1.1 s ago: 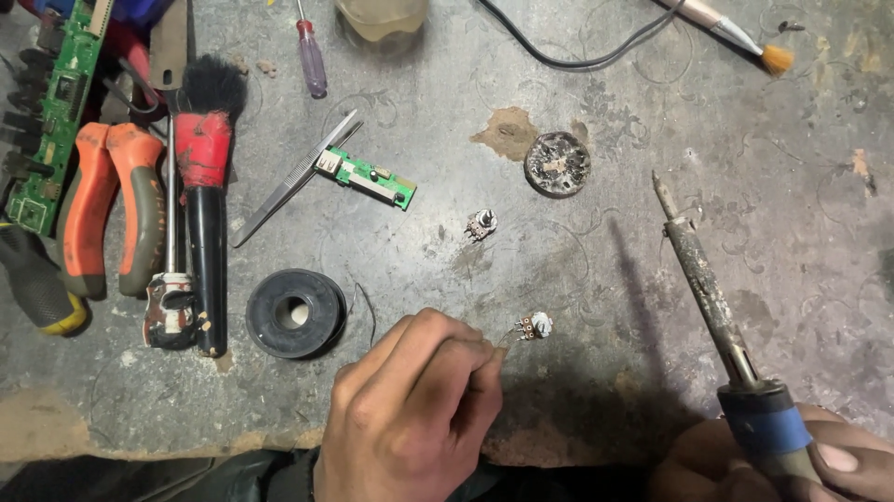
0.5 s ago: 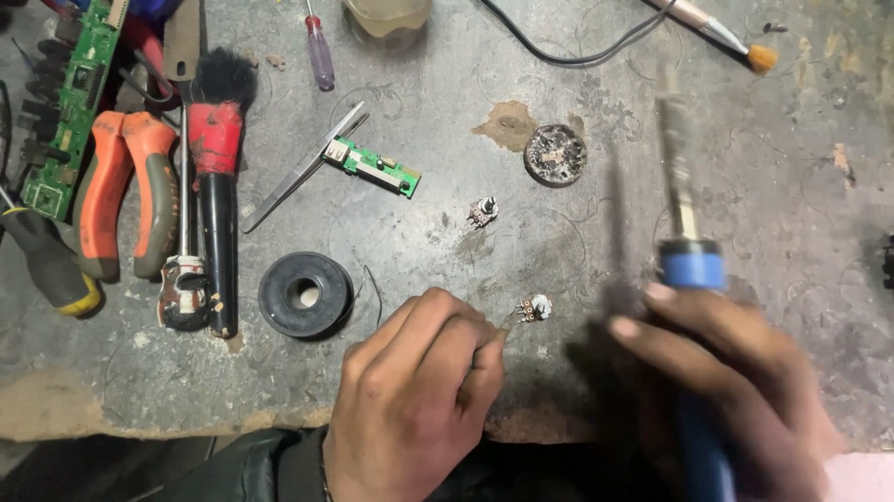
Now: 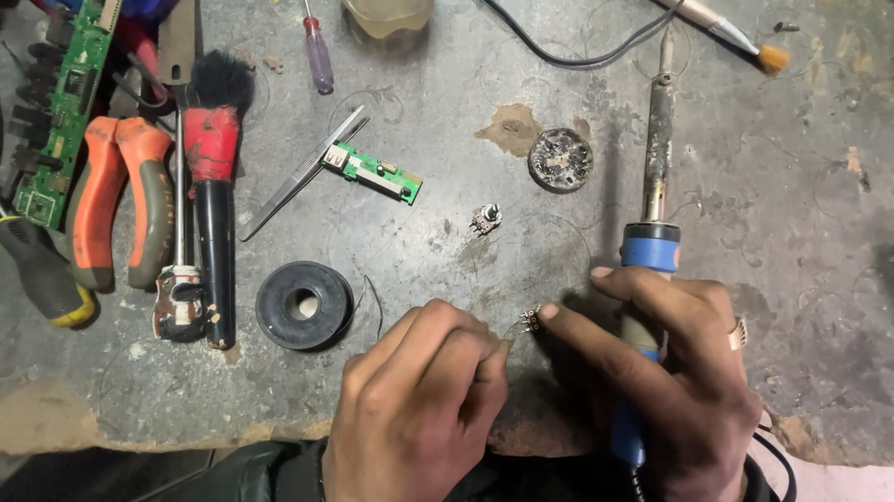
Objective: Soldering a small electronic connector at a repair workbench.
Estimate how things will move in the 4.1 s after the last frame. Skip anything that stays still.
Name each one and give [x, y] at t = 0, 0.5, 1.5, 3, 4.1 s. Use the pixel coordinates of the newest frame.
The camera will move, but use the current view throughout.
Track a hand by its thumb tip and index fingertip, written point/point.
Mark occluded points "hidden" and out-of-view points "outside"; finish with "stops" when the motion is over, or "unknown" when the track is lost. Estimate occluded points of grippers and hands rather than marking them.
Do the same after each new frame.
thin metal wire leads: [508, 336] [512, 334] [520, 336] [520, 348] [516, 356]
left hand: [492, 337]/[476, 381] [494, 333]/[479, 377] [493, 334]/[485, 372] [496, 356]/[505, 357] [496, 351]/[496, 354]

